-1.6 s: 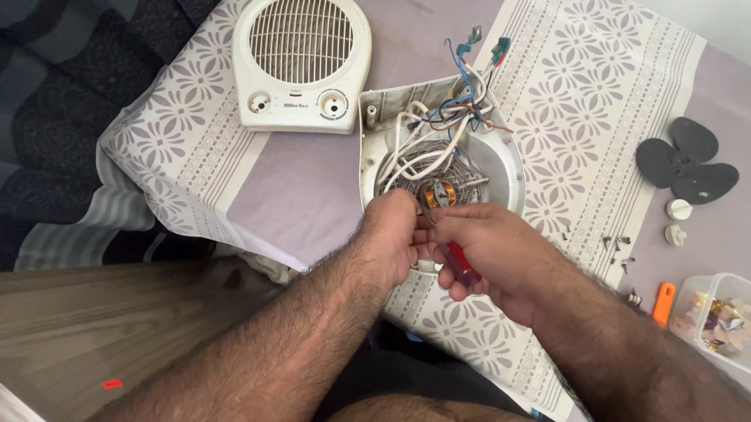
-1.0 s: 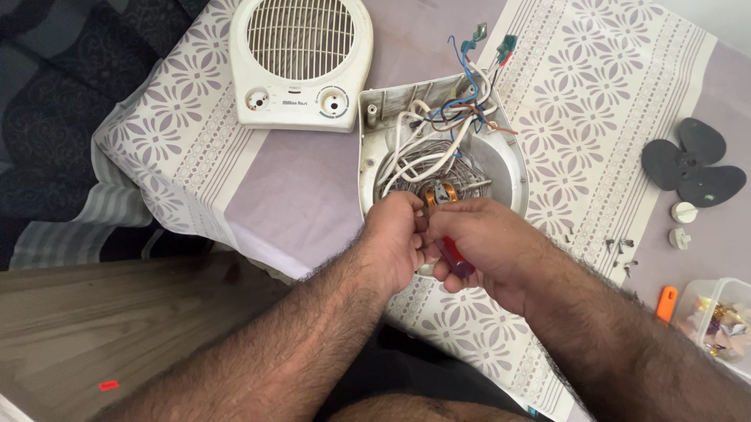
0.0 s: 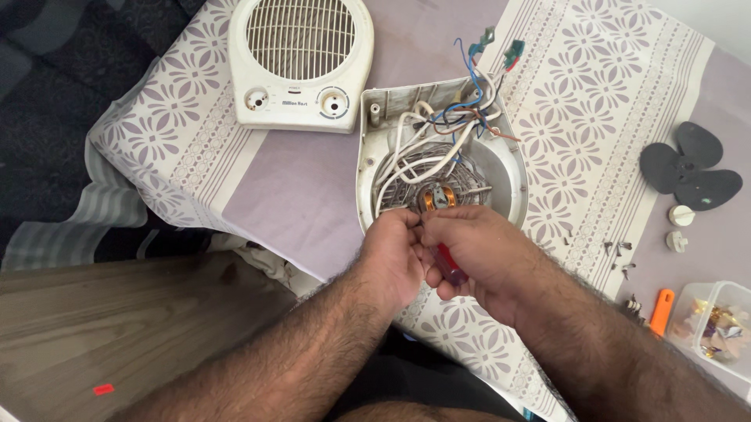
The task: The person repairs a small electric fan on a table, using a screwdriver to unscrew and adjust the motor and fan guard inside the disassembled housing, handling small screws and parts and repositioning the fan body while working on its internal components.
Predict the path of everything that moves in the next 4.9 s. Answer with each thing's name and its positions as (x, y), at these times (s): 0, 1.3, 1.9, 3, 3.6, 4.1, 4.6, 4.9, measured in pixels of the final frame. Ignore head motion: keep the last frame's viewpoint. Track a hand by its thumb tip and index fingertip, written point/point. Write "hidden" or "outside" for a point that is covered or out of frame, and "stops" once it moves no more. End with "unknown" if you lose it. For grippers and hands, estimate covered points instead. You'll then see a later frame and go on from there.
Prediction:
red-handled screwdriver: (441, 251) (436, 246) (438, 246) (433, 258) (440, 260) (432, 270) hidden hidden
right hand: (427, 229)/(416, 243) (425, 230)/(417, 237) (429, 233)/(417, 238) (422, 235)/(415, 248) (430, 240)/(416, 243) (424, 242)/(411, 245) (411, 249)/(397, 243) (410, 253)/(398, 248)

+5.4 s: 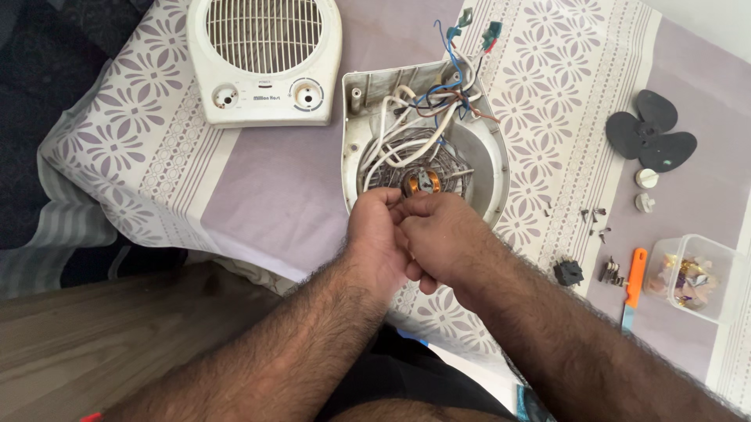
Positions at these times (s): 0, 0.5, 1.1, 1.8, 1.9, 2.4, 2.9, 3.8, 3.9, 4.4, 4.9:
red-handled screwdriver: hidden hidden hidden hidden hidden (433, 250) (432, 223) (426, 182) (425, 181) (433, 153) (436, 162)
left hand: (391, 192)/(425, 202) (387, 191)/(411, 195) (395, 196)/(418, 200) (403, 206)/(422, 206) (402, 207)/(424, 204) (404, 204)/(421, 200) (401, 203)/(411, 195) (454, 207)/(453, 170) (450, 197)/(449, 164) (418, 167)/(410, 100) (400, 185)/(406, 152)
right hand: (402, 235)/(385, 233) (404, 218)/(385, 225) (413, 225)/(393, 227) (411, 221)/(393, 228) (414, 223)/(394, 222) (420, 221)/(406, 231) (422, 198)/(410, 204) (419, 151)/(403, 160) (424, 152)/(409, 162) (438, 171)/(431, 105) (426, 180)/(444, 160)

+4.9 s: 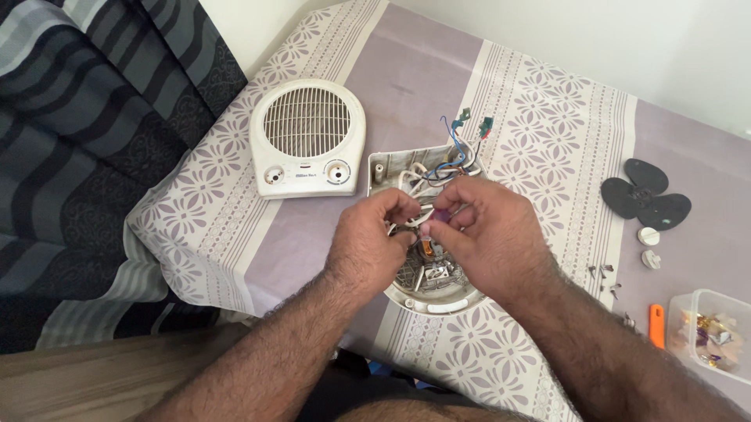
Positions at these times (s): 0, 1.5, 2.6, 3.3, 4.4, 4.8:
red-handled screwdriver: (437, 219) (430, 224) (428, 240) (430, 239) (432, 238) (421, 233)
left hand: (411, 238)/(414, 213) (430, 232)/(428, 220) (430, 261)/(415, 216) (436, 254)/(431, 228) (365, 230)/(365, 211) (364, 248)/(363, 237)
right hand: (429, 233)/(443, 218) (420, 225)/(425, 206) (421, 246)/(445, 243) (430, 248)/(433, 235) (422, 242)/(437, 234) (418, 229)/(440, 239)

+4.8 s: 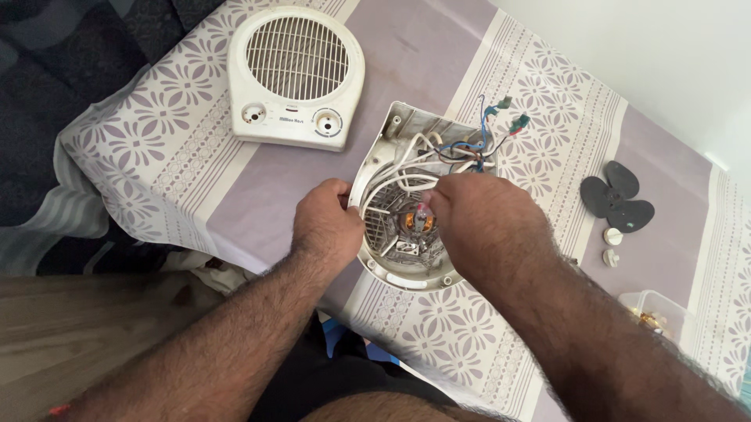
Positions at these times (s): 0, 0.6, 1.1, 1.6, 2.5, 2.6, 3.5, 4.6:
red-handled screwdriver: (427, 204) (420, 203) (406, 206) (417, 212) stops
left hand: (353, 211)/(353, 199) (351, 220)/(352, 207) (352, 221)/(351, 207) (355, 227)/(351, 212) (360, 231)/(354, 218) stops
right hand: (427, 199)/(446, 214) (439, 204)/(448, 181) (408, 204)/(446, 226) (423, 212)/(450, 218) (416, 222)/(427, 203) (418, 217)/(434, 216) (420, 222)/(437, 193) (409, 217)/(444, 205)

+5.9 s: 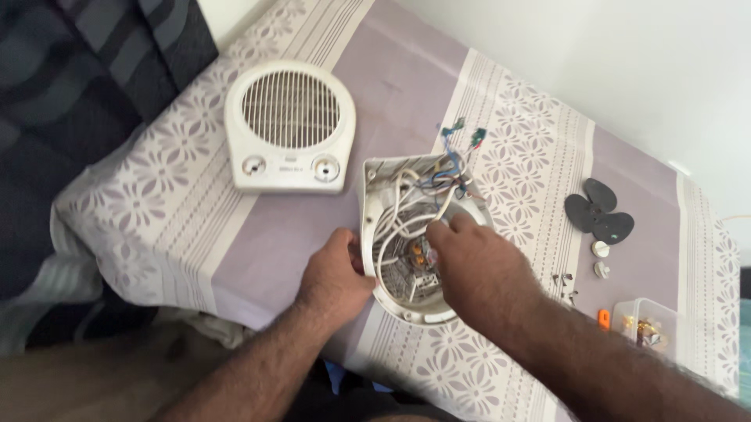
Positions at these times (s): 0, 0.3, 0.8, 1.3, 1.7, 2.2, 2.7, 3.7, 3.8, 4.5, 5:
white fan housing with motor and wires: (425, 239) (428, 234) (434, 234) (437, 230) (442, 231) (435, 231) (433, 232) (428, 232) stops
left hand: (377, 278)/(359, 250) (380, 277)/(362, 246) (383, 283)/(365, 243) (383, 284)/(365, 243) (384, 277)/(375, 247) (377, 269)/(368, 253) (375, 266)/(370, 249) (369, 267)/(365, 246) (369, 266)/(364, 246) (370, 267)/(370, 246) (362, 267)/(359, 249)
right hand: (441, 265)/(439, 239) (439, 252)/(454, 250) (458, 266)/(455, 262) (460, 269)/(454, 248) (450, 270)/(451, 256) (447, 267)/(449, 256) (442, 290)/(447, 270) (430, 270)/(433, 257) (431, 277)/(435, 262) (423, 287)/(430, 245) (426, 271)/(424, 258)

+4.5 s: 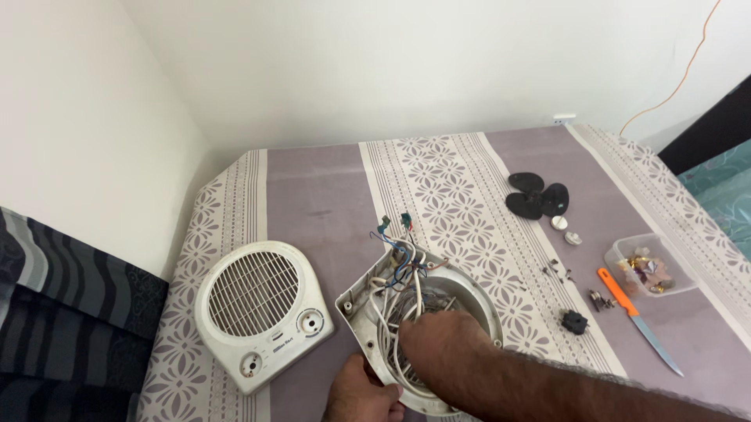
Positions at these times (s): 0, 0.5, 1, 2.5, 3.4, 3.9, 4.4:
red-handled screwdriver: hidden hidden hidden (567, 282) (587, 263) (600, 249) (616, 257)
white fan housing with motor and wires: (420, 328) (420, 326) (418, 337) (472, 342) (501, 352) stops
small metal screw: hidden hidden hidden hidden (561, 268) (558, 271) (559, 286)
left hand: (398, 388)/(386, 366) (393, 389)/(380, 372) (392, 388)/(381, 372) (411, 379)/(379, 384) (504, 370)/(470, 365) (537, 287)/(538, 297) (551, 288)/(549, 288)
right hand: (447, 387)/(429, 345) (441, 371)/(432, 360) (436, 369)/(431, 357) (565, 302)/(567, 287) (566, 268)/(565, 264) (564, 277)/(566, 268) (570, 296)/(568, 282)

